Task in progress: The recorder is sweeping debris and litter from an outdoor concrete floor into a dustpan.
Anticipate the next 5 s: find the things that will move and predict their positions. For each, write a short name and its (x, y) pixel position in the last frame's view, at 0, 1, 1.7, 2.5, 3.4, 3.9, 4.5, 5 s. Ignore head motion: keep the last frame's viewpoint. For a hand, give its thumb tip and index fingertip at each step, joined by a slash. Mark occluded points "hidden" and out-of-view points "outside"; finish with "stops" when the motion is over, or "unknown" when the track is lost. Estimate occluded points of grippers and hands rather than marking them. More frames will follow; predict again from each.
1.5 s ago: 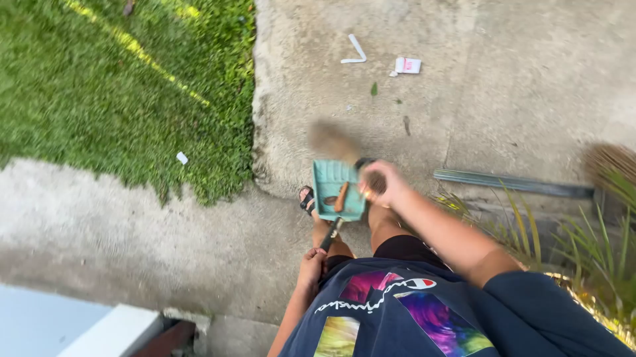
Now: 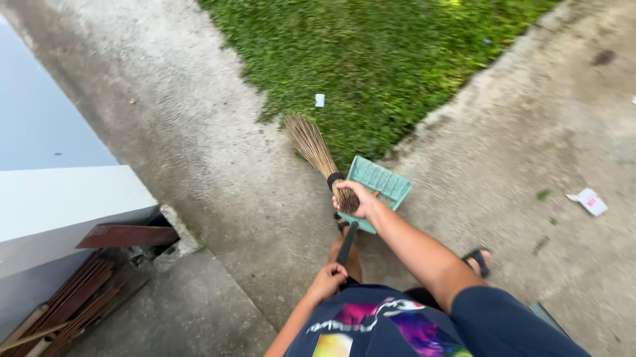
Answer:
stick broom: (320, 159) (384, 123) (499, 167) outside outside outside outside outside
teal dustpan with black handle: (376, 192) (319, 178) (363, 154) outside outside outside outside outside
small white paper piece: (320, 100) (447, 84) (547, 97) hidden outside stops
small white and pink carton: (591, 201) (591, 201) (591, 201) (591, 201) outside outside stops
green leaf: (543, 194) (543, 194) (543, 194) (543, 194) (543, 194) outside outside outside
left hand: (344, 275)/(345, 275) (292, 246)/(292, 246) (322, 213)/(322, 214) (555, 162)/(559, 158) outside outside outside outside
right hand: (340, 183)/(335, 190) (326, 184)/(336, 183) (464, 211)/(456, 212) outside outside outside outside outside

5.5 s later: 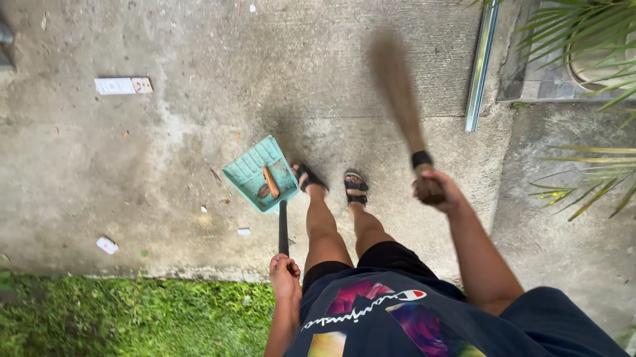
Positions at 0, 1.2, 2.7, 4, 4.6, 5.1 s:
stick broom: (405, 114) (234, 76) outside outside outside outside
teal dustpan with black handle: (263, 176) (214, 112) outside outside outside outside
left hand: (286, 258)/(285, 257) (214, 195)/(211, 192) (200, 78)/(195, 77) (88, 62)/(91, 62) (59, 33)/(58, 33) outside
right hand: (423, 175)/(419, 173) (248, 117)/(253, 124) outside/(261, 8) outside outside outside

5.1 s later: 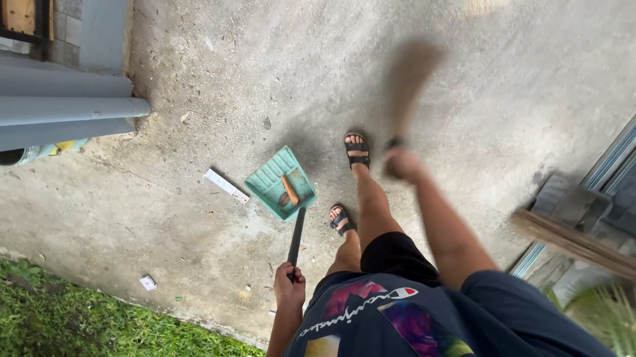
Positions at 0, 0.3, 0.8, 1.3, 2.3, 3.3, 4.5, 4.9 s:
stick broom: (405, 104) (297, 144) (329, 62) (261, 5) outside outside outside (75, 96)
teal dustpan with black handle: (282, 184) (272, 181) (239, 169) (199, 157) (132, 122) (85, 72) (89, 138) (98, 174)
left hand: (290, 267)/(289, 263) (290, 251)/(288, 248) (280, 239)/(278, 240) (242, 216)/(241, 215) (177, 181)/(176, 180) (132, 115)/(131, 116) (140, 154)/(139, 155) (151, 181)/(151, 182)
right hand: (389, 165)/(392, 173) (352, 167)/(350, 167) (328, 119)/(331, 122) (304, 64)/(306, 64) outside outside/(109, 2) (74, 5)/(96, 16) (104, 103)/(118, 100)

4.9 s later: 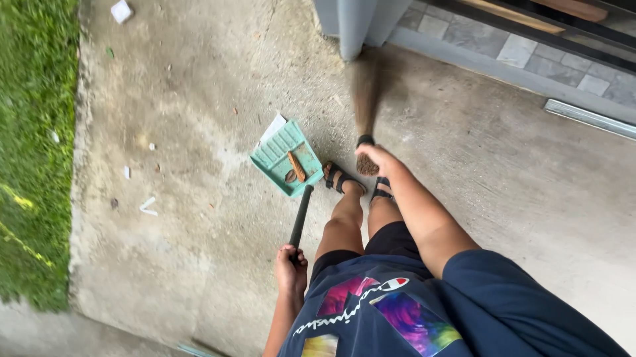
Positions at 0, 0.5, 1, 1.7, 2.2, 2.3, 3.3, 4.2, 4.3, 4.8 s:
stick broom: (365, 109) (365, 152) (297, 97) (335, 172) (296, 129) (311, 172) (370, 176) (325, 213) (287, 160) (288, 242)
teal dustpan with black handle: (288, 160) (255, 181) (231, 179) (246, 215) (335, 206) (345, 196) (342, 277) (332, 177) (332, 174) (304, 178)
left hand: (291, 248)/(289, 248) (271, 253)/(270, 252) (268, 252)/(265, 250) (337, 232)/(333, 234) (413, 216)/(409, 215) (422, 211)/(419, 210) (427, 260)/(425, 264) (427, 194)/(428, 194) (422, 197)/(423, 196) (387, 204)/(388, 204)
right hand: (357, 149)/(360, 154) (353, 170)/(348, 174) (307, 130)/(308, 139) (358, 149)/(368, 156) (332, 129)/(339, 127) (353, 167)/(360, 166) (386, 150)/(397, 146) (332, 190)/(339, 189) (303, 139)/(315, 140) (312, 224)/(321, 226)

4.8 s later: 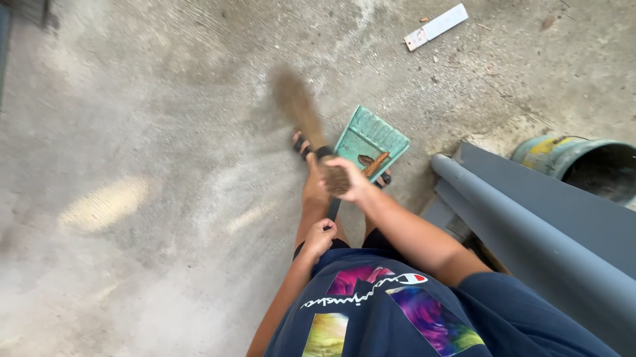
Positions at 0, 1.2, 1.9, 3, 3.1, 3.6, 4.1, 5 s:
stick broom: (308, 124) (344, 32) outside outside outside outside outside outside
teal dustpan with black handle: (370, 147) (291, 93) (272, 21) outside outside outside outside outside
left hand: (336, 230)/(336, 231) (247, 177)/(248, 174) (241, 104)/(242, 102) outside outside outside outside outside
right hand: (330, 161)/(323, 166) (341, 63)/(336, 73) outside/(343, 6) outside outside outside outside outside

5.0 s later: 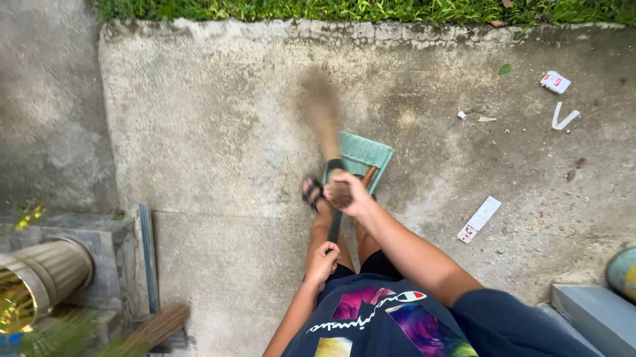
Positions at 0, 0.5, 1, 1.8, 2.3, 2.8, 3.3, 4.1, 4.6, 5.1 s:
stick broom: (328, 134) (432, 94) (352, 43) (535, 80) outside outside outside outside outside outside
teal dustpan with black handle: (360, 164) (334, 129) (328, 82) (462, 21) outside outside outside outside outside outside
left hand: (339, 252)/(338, 252) (289, 202)/(289, 201) (277, 147)/(277, 147) (387, 64)/(389, 62) (384, 25)/(386, 24) outside outside outside outside outside
right hand: (337, 176)/(328, 182) (404, 113)/(397, 116) (361, 76)/(351, 79) (519, 107)/(500, 108) outside outside outside outside outside outside

